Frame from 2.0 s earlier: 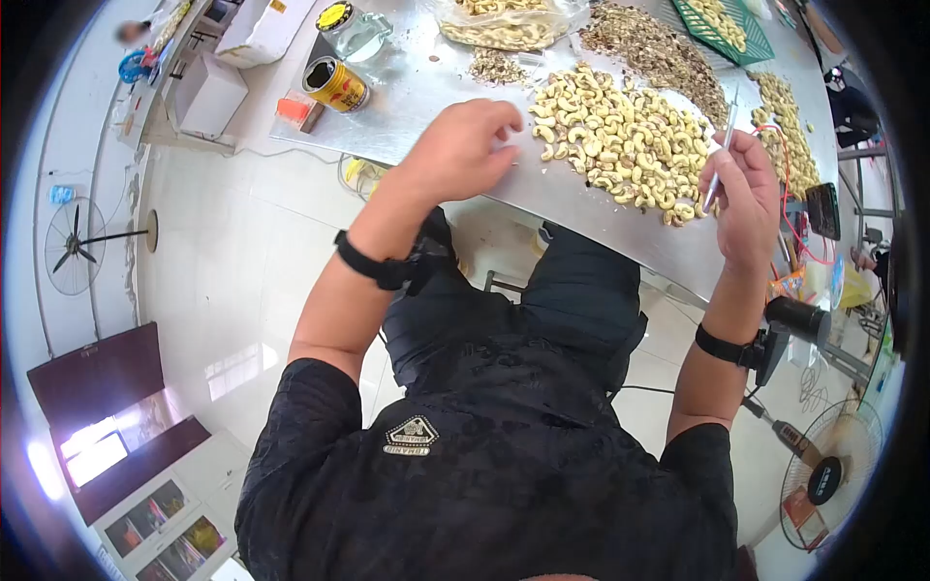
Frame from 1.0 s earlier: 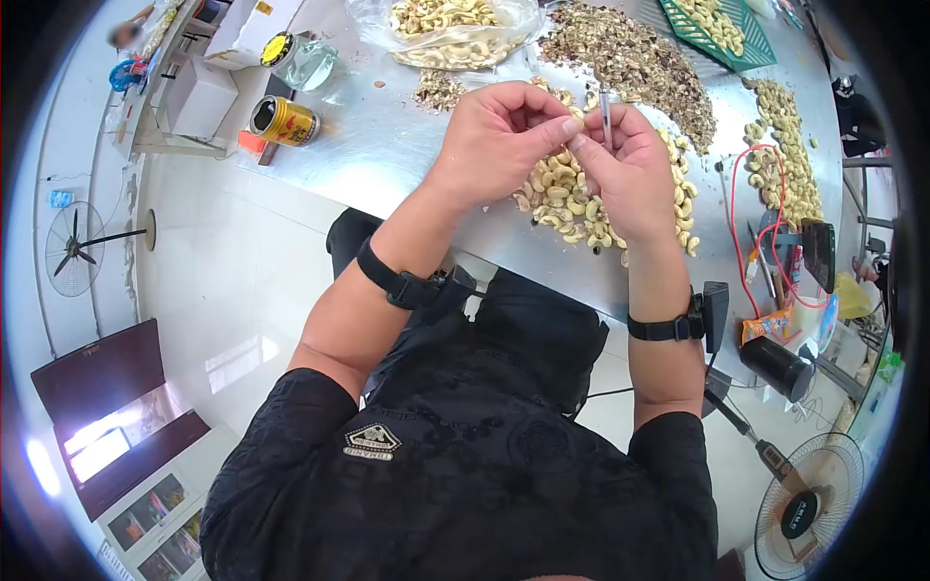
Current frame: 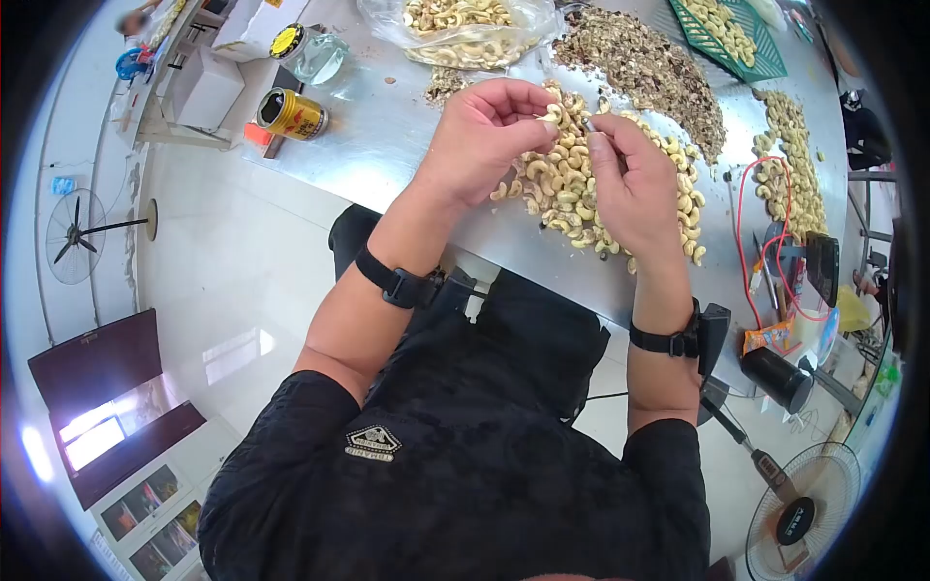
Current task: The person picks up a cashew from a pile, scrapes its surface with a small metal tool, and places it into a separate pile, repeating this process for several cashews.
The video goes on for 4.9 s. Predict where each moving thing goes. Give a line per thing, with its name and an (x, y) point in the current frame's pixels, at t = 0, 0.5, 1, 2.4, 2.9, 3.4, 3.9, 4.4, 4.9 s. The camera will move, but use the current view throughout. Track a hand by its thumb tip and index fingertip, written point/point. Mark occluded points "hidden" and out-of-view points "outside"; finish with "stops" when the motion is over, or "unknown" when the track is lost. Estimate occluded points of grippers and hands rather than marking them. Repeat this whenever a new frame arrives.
slim metal scraping knife: (607, 145) (606, 151) (610, 156) (669, 144) (656, 156) (642, 157) (640, 157) (640, 160) (632, 162)
pale cashew nut: (552, 115) (556, 110) (555, 115) (551, 125) (562, 128) (561, 130) (557, 131) (556, 133) (550, 133)
left hand: (550, 126)/(554, 101) (557, 122)/(558, 97) (556, 125)/(556, 102) (550, 132)/(555, 114) (560, 135)/(564, 120) (559, 139)/(563, 121) (558, 142)/(560, 124) (556, 144)/(558, 125) (548, 143)/(549, 124)
right hand: (598, 137)/(594, 127) (592, 142)/(591, 132) (593, 141)/(594, 131) (644, 148)/(631, 118) (601, 146)/(611, 124) (592, 149)/(598, 128) (589, 149)/(597, 130) (586, 152)/(592, 133) (579, 153)/(586, 135)

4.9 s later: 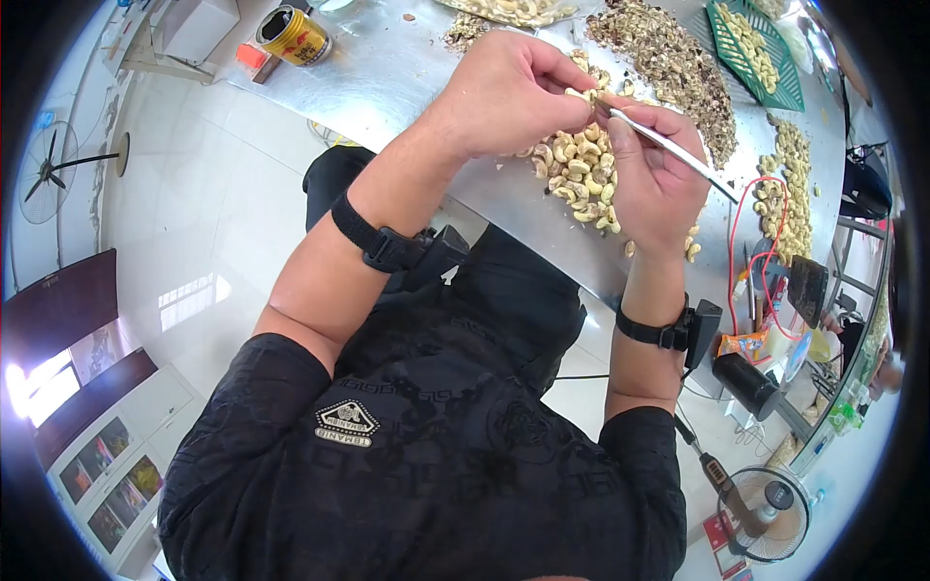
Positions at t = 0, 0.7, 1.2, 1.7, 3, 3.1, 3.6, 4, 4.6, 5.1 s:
slim metal scraping knife: (668, 145) (655, 154) (647, 160) (648, 160) (673, 158) (675, 158) (668, 169) (660, 167) (684, 158) (678, 159)
pale cashew nut: (586, 97) (571, 105) (560, 109) (568, 106) (588, 95) (591, 96) (597, 100) (590, 114) (593, 122) (588, 126)
left hand: (584, 107)/(585, 89) (567, 109)/(578, 96) (553, 113)/(568, 101) (566, 115)/(578, 101) (592, 108)/(598, 91) (593, 108)/(600, 88) (606, 112)/(600, 87) (602, 130)/(593, 100) (594, 136)/(598, 112) (581, 133)/(592, 121)
right hand: (616, 124)/(628, 108) (604, 132)/(612, 120) (594, 139)/(599, 126) (599, 136)/(606, 128) (623, 133)/(641, 123) (623, 133)/(645, 123) (616, 126)/(638, 125) (608, 133)/(625, 127) (618, 134)/(639, 125) (612, 139)/(626, 133)

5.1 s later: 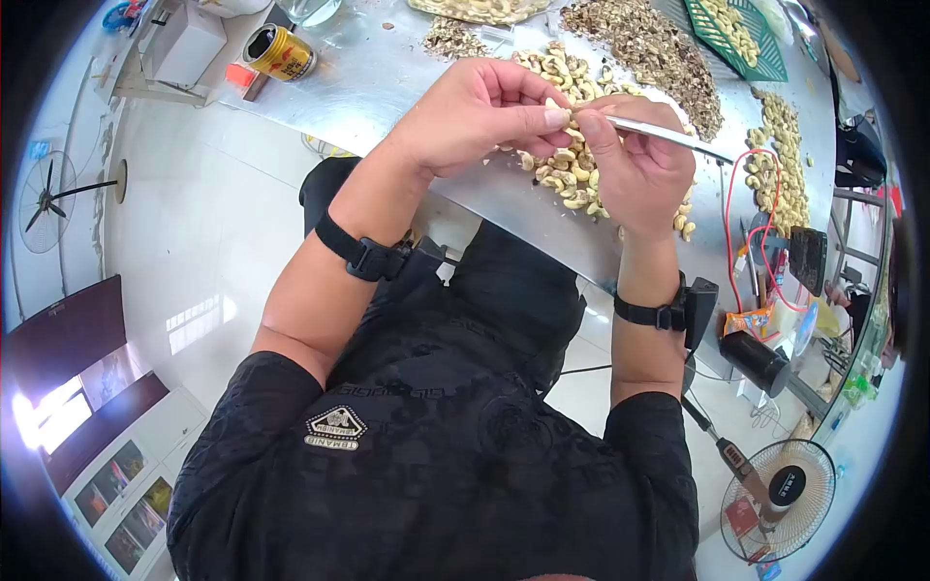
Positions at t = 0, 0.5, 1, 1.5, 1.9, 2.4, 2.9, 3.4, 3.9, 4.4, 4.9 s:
slim metal scraping knife: (655, 132) (647, 104) (653, 105) (652, 118) (660, 108) (679, 140) (677, 114) (693, 118) (685, 122) (670, 125) (671, 121)
pale cashew nut: (564, 110) (559, 125) (573, 122) (565, 110) (564, 103) (567, 84) (590, 91) (602, 75) (591, 73) (582, 81) (582, 76)
left hand: (557, 117)/(568, 106) (548, 122)/(562, 120) (565, 134)/(574, 114) (567, 120)/(574, 104) (554, 90)/(566, 98) (572, 95)/(571, 90) (573, 91)/(566, 81) (593, 82)/(584, 74) (588, 83)/(581, 70) stops
right hand: (588, 120)/(600, 112) (586, 112)/(596, 103) (594, 105)/(603, 105) (587, 110)/(599, 104) (599, 93)/(610, 95) (625, 107)/(629, 95) (634, 95)/(631, 76) (636, 94)/(642, 80) (628, 100)/(641, 82) (616, 104)/(628, 88) (615, 98)/(623, 86)

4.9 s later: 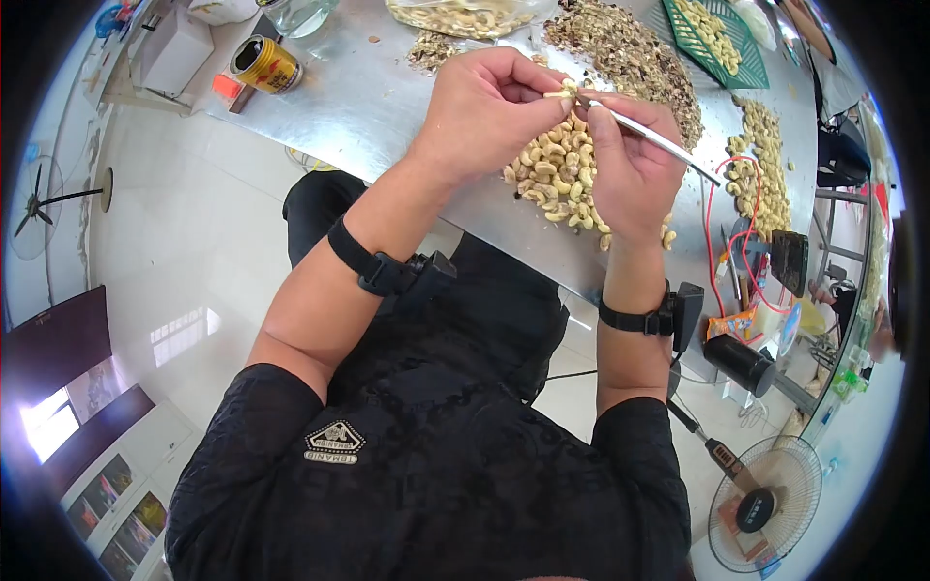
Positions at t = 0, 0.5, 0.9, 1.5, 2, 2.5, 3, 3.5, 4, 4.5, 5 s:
slim metal scraping knife: (651, 135) (656, 132) (647, 131) (655, 134) (649, 137) (653, 134) (651, 141) (677, 142) (672, 150) (691, 148) (633, 160)
pale cashew nut: (564, 92) (571, 88) (573, 82) (575, 75) (575, 81) (578, 77) (581, 78) (570, 71) (633, 92) hidden hidden
pale cashew nut: hidden hidden hidden hidden hidden hidden hidden hidden hidden (538, 142) (555, 110)
left hand: (567, 102)/(560, 90) (573, 97)/(563, 86) (575, 89)/(568, 77) (574, 84)/(567, 70) (574, 93)/(568, 79) (581, 88)/(571, 75) (583, 88)/(574, 72) (565, 77)/(568, 63) (618, 93)/(617, 88) (544, 148)/(545, 128) (548, 101)/(551, 94)
right hand: (595, 113)/(604, 101) (608, 107)/(618, 100) (606, 99)/(613, 92) (611, 103)/(622, 94) (604, 106)/(614, 94) (609, 103)/(616, 96) (607, 108)/(619, 94) (638, 105)/(652, 94) (640, 104)/(647, 95) (666, 104)/(667, 91) (592, 131)/(603, 96)

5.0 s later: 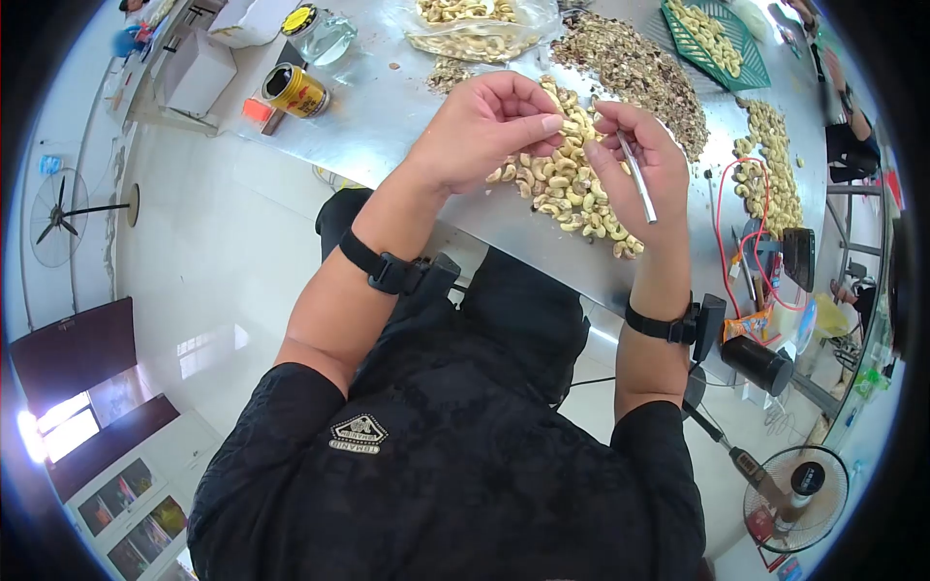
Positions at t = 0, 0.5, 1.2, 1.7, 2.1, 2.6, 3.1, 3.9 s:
slim metal scraping knife: (634, 168) (620, 185) (594, 160) (590, 157) (594, 140) (598, 146) stops
pale cashew nut: (559, 128) (560, 130) (518, 96) (545, 91) (546, 93) (549, 102) stops
left hand: (553, 120)/(555, 114) (552, 131)/(558, 119) (512, 103)/(519, 81) (534, 98)/(542, 71) (537, 100)/(542, 74) (547, 108)/(547, 89) (549, 113)/(542, 97) (552, 112)/(542, 96)
right hand: (595, 144)/(602, 111) (569, 149)/(575, 128) (607, 123)/(605, 115) (583, 128)/(601, 105) (571, 131)/(579, 116) stops

